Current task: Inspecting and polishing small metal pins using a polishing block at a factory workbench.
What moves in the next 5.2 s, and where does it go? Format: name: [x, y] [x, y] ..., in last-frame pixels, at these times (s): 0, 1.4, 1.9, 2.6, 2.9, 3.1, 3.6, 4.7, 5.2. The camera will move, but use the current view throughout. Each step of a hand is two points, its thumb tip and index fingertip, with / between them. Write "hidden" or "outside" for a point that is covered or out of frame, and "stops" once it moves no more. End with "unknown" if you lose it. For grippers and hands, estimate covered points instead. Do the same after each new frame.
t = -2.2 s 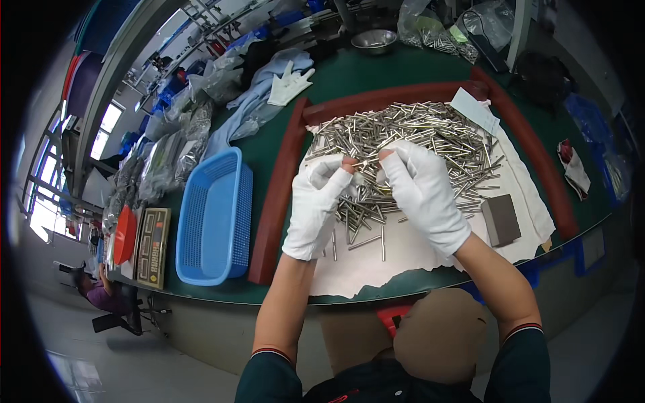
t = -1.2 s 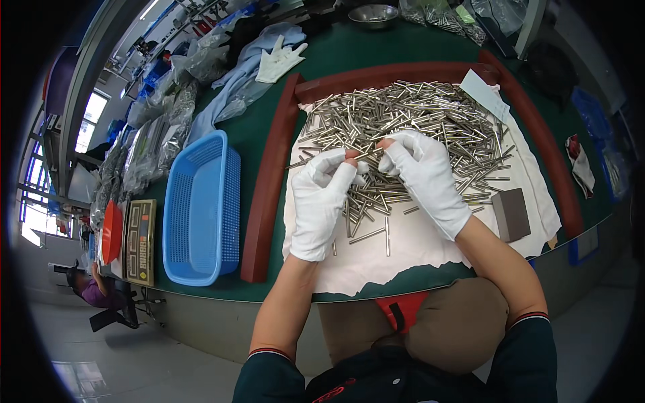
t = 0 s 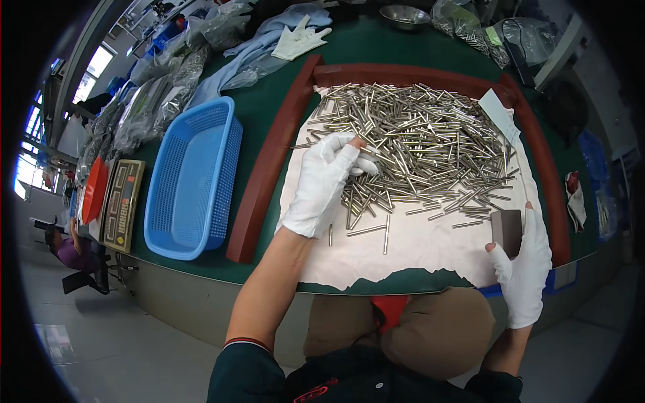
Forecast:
dark gray polishing block: [506, 233] [418, 153] [414, 156] [418, 153] [419, 155] [420, 153] [422, 152] [414, 161] [453, 128]
small steel pin: [370, 147] [382, 157] [381, 154] [384, 157] [382, 157] [381, 156] [383, 157] [381, 154] [378, 142]
left hand: [356, 138]/[363, 143] [371, 150]/[374, 154] [372, 151]/[374, 154] [373, 152]/[375, 155] [372, 153]/[373, 156] [371, 152]/[373, 156] [373, 151]/[375, 154] [372, 150]/[374, 153] [364, 144]/[368, 143]
right hand: [492, 240]/[530, 202] [420, 175]/[420, 144] [413, 179]/[416, 147] [414, 179]/[420, 146] [415, 178]/[421, 145] [416, 177]/[422, 143] [416, 177]/[425, 144] [414, 182]/[419, 149] [448, 144]/[458, 118]

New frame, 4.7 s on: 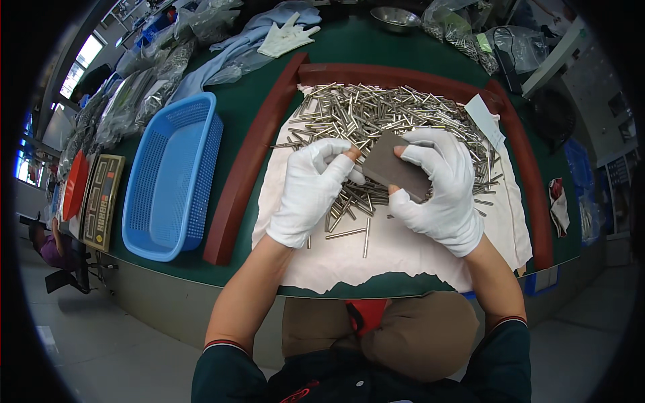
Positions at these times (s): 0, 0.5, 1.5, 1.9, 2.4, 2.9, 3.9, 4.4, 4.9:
dark gray polishing block: [396, 165] [438, 133] [437, 139] [419, 146] [403, 159] [411, 151] [425, 136] [418, 140] hidden
small steel pin: [363, 157] [360, 145] [345, 142] [353, 147] [349, 146] [347, 149] [167, 181] [167, 149] [167, 149]
left hand: [353, 152]/[356, 156] [346, 146]/[350, 145] [319, 151]/[320, 149] [338, 164]/[351, 153] [335, 156]/[343, 155] [334, 156]/[342, 155] [159, 186]/[155, 180] [287, 236]/[278, 233] [284, 236]/[280, 232]
right hand: [396, 186]/[403, 153] [432, 149]/[443, 124] [465, 149]/[428, 120] [441, 163]/[422, 123] [411, 183]/[411, 130] unknown

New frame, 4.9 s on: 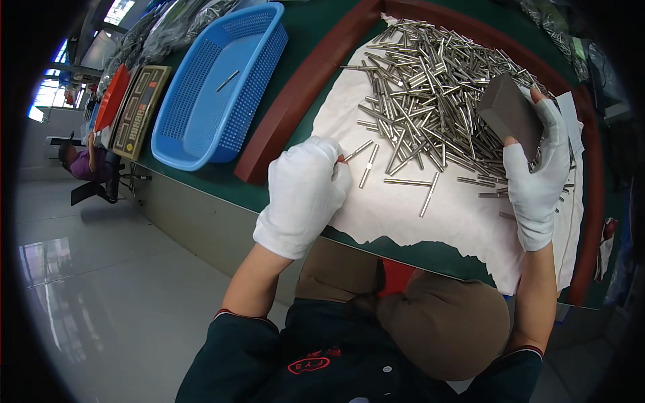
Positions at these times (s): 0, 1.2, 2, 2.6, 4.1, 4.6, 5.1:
dark gray polishing block: hidden [507, 122] [486, 139] [489, 141] [498, 132] stops
small steel pin: [358, 151] [445, 90] [449, 106] [454, 114] stops
left hand: [336, 168]/[333, 162] [434, 80]/[432, 88] [441, 96]/[440, 101] [449, 103]/[448, 108] stops

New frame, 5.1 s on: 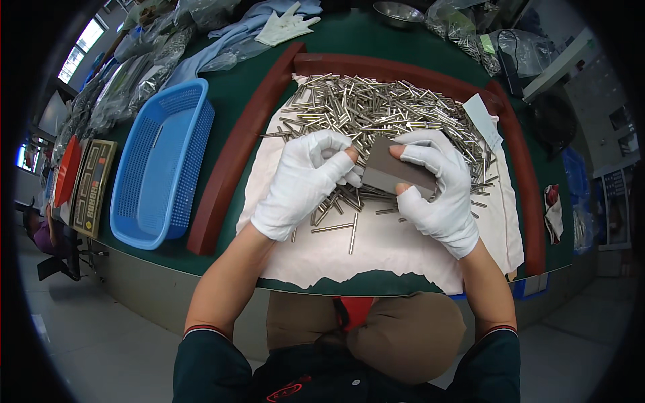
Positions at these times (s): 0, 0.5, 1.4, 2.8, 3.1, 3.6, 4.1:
dark gray polishing block: [397, 166] [401, 165] [403, 171] [403, 176] [408, 171] [411, 176] [411, 163]
right hand: [400, 187]/[396, 153] [403, 183]/[400, 151] [407, 183]/[402, 153] [407, 198]/[399, 164] [411, 193]/[404, 156] [415, 197]/[404, 161] [413, 190]/[406, 154]

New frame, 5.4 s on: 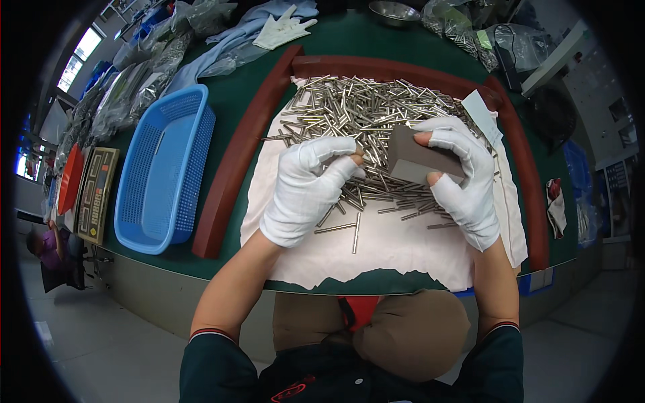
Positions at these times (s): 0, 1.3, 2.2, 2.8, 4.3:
dark gray polishing block: [421, 156] [397, 210] [411, 238] stops
small steel pin: [370, 161] [343, 133] [386, 174] [380, 164] [385, 175]
left hand: [353, 159]/[359, 150] [327, 136]/[327, 127] [373, 172]/[375, 171] [361, 165]/[360, 156] [372, 172]/[373, 180]
right hand: [428, 181]/[417, 144] [415, 228]/[391, 196] [390, 172]/[396, 172] [405, 157]/[404, 165] [391, 171]/[402, 182]

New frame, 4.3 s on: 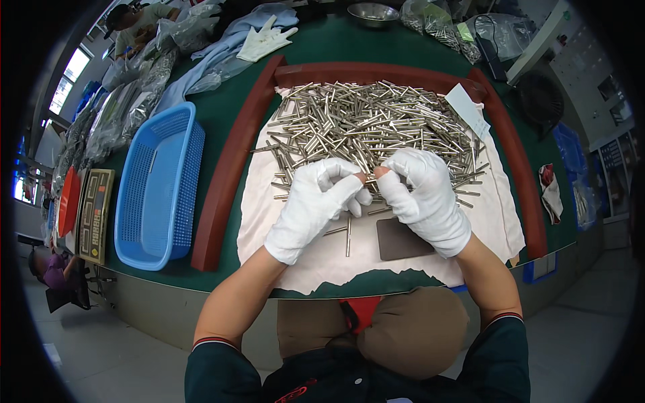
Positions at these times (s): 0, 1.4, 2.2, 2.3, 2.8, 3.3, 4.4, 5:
small steel pin: [371, 176] [373, 178] [176, 168] [153, 184] hidden hidden hidden hidden
left hand: [357, 174]/[360, 181] [361, 187]/[363, 177] [173, 187]/[164, 182] [148, 195]/[146, 193] [176, 192]/[171, 189] [252, 188]/[246, 187] [283, 244]/[278, 239] [273, 231]/[271, 231]
right hand: [376, 172]/[389, 181] [379, 165]/[390, 176] [395, 161]/[391, 154] [396, 162]/[390, 153] [416, 146]/[410, 140] [411, 141]/[412, 137] [404, 142]/[403, 137] [407, 150]/[405, 145]

